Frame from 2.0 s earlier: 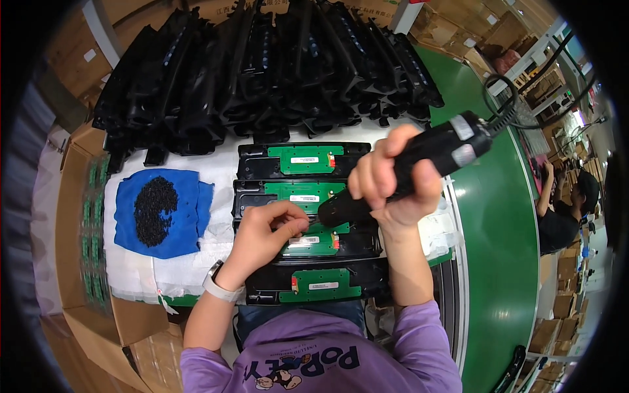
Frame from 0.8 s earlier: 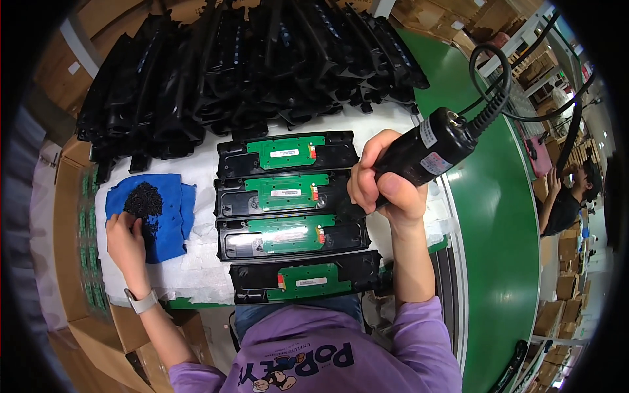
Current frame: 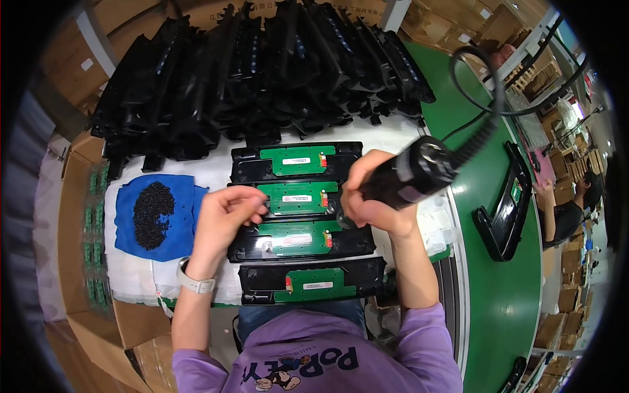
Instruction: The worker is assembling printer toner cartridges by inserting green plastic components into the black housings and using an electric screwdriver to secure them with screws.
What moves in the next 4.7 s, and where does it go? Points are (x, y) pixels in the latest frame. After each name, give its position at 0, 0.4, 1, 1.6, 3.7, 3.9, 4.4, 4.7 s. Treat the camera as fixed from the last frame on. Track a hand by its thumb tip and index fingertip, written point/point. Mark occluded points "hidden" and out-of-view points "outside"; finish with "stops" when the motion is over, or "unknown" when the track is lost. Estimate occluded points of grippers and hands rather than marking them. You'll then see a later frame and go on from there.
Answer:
black electric screwdriver: (401, 179) (420, 188) (399, 188) (394, 192) (384, 196) (382, 194) (378, 203) (363, 180)
small black screw: hidden (292, 212) (289, 217) (288, 220) (284, 220) (282, 219) (283, 226) hidden
left hand: (259, 199)/(263, 197) (282, 213)/(288, 213) (285, 221)/(290, 214) (281, 225)/(286, 217) (276, 220)/(280, 216) (277, 222)/(278, 216) (273, 225)/(278, 222) (264, 206)/(270, 204)
right hand: (352, 207)/(358, 186) (470, 197)/(419, 157) (440, 181)/(406, 152) (432, 186)/(399, 154) (430, 198)/(393, 161) (431, 190)/(388, 159) (431, 200)/(382, 166) (381, 174)/(340, 155)

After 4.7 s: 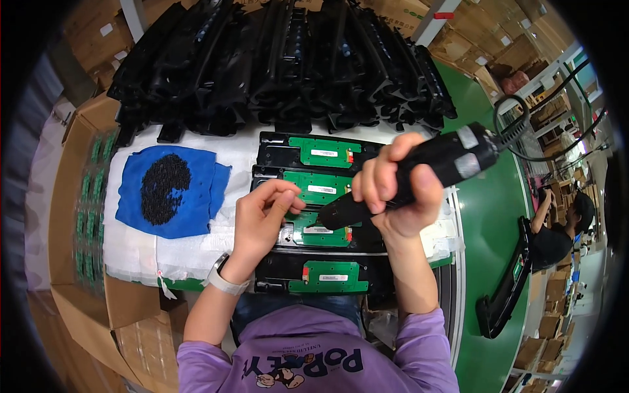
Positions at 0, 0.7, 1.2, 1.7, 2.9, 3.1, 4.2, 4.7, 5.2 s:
black electric screwdriver: (415, 175) (352, 145) (408, 156) (411, 166) (378, 173) (388, 173) (403, 179) (390, 172) (376, 161)
left hand: (292, 192)/(297, 191) (279, 183)/(286, 185) (293, 198)/(294, 191) (302, 217)/(305, 208) (165, 177)/(164, 176) (177, 174)/(176, 172) (281, 210)/(285, 202) (280, 212)/(285, 202) (276, 211)/(278, 198)
right hand: (433, 171)/(394, 150) (304, 168)/(315, 160) (433, 139)/(405, 125) (437, 145)/(410, 134) (319, 198)/(328, 177) (339, 193)/(344, 173) (449, 181)/(411, 139) (424, 155)/(396, 131) (414, 128)/(382, 116)

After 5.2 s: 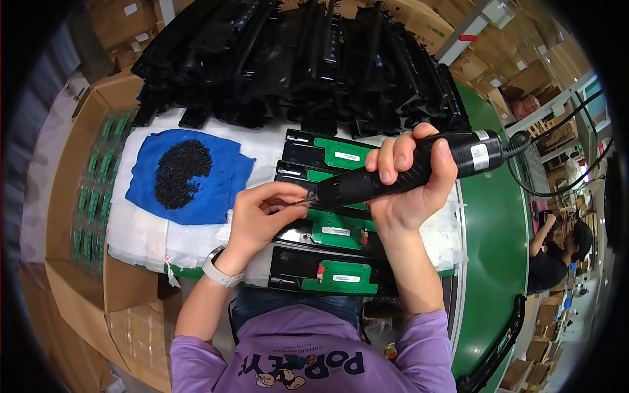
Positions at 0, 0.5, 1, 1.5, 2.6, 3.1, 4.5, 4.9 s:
black electric screwdriver: (411, 168) (379, 157) (351, 153) (409, 164) (405, 209) (391, 224) (455, 227) (456, 233)
left hand: (300, 207)/(303, 195) (286, 191)/(287, 182) (289, 192)/(295, 186) (296, 201)/(303, 194) (178, 169)/(164, 162) (171, 161)/(170, 160) (307, 240)/(312, 230) (312, 243)/(316, 235)
right hand: (447, 142)/(420, 128) (327, 170)/(328, 150) (300, 176)/(308, 161) (460, 153)/(415, 125) (370, 231)/(367, 196) (328, 254)/(338, 221) (512, 245)/(477, 198) (502, 264)/(465, 211)

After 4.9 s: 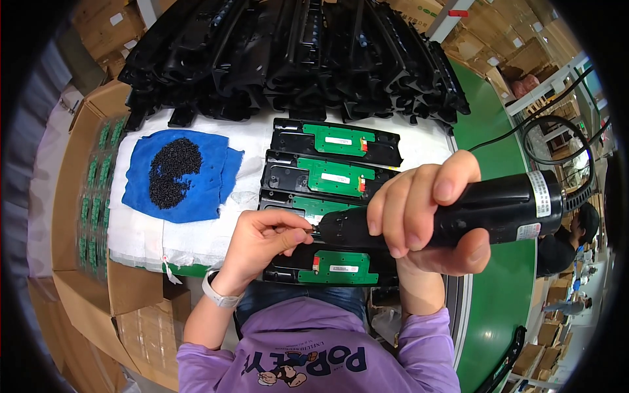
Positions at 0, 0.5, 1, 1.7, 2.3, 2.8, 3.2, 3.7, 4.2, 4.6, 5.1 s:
black electric screwdriver: (444, 215) (432, 198) (421, 201) (422, 202) (446, 218) (445, 212) (442, 214) (436, 212) (435, 210) (425, 207) (441, 213)
left hand: (302, 233)/(307, 225) (308, 244)/(307, 233) (292, 209)/(295, 205) (298, 198)/(299, 203) (316, 243)/(317, 237) (267, 193)/(276, 188) (278, 195)/(289, 199) (291, 203)/(294, 201) (291, 203)/(295, 211) (294, 201)/(298, 204) (291, 202)/(297, 203)
right hand: (502, 250)/(453, 189) (478, 196)/(430, 159) (371, 217)/(378, 187) (378, 221)/(376, 183) (492, 219)/(460, 188) (409, 222)/(413, 196) (400, 227)/(406, 198) (379, 226)/(388, 202) (382, 226)/(390, 204) (371, 227)/(383, 204) (393, 235)/(396, 204)

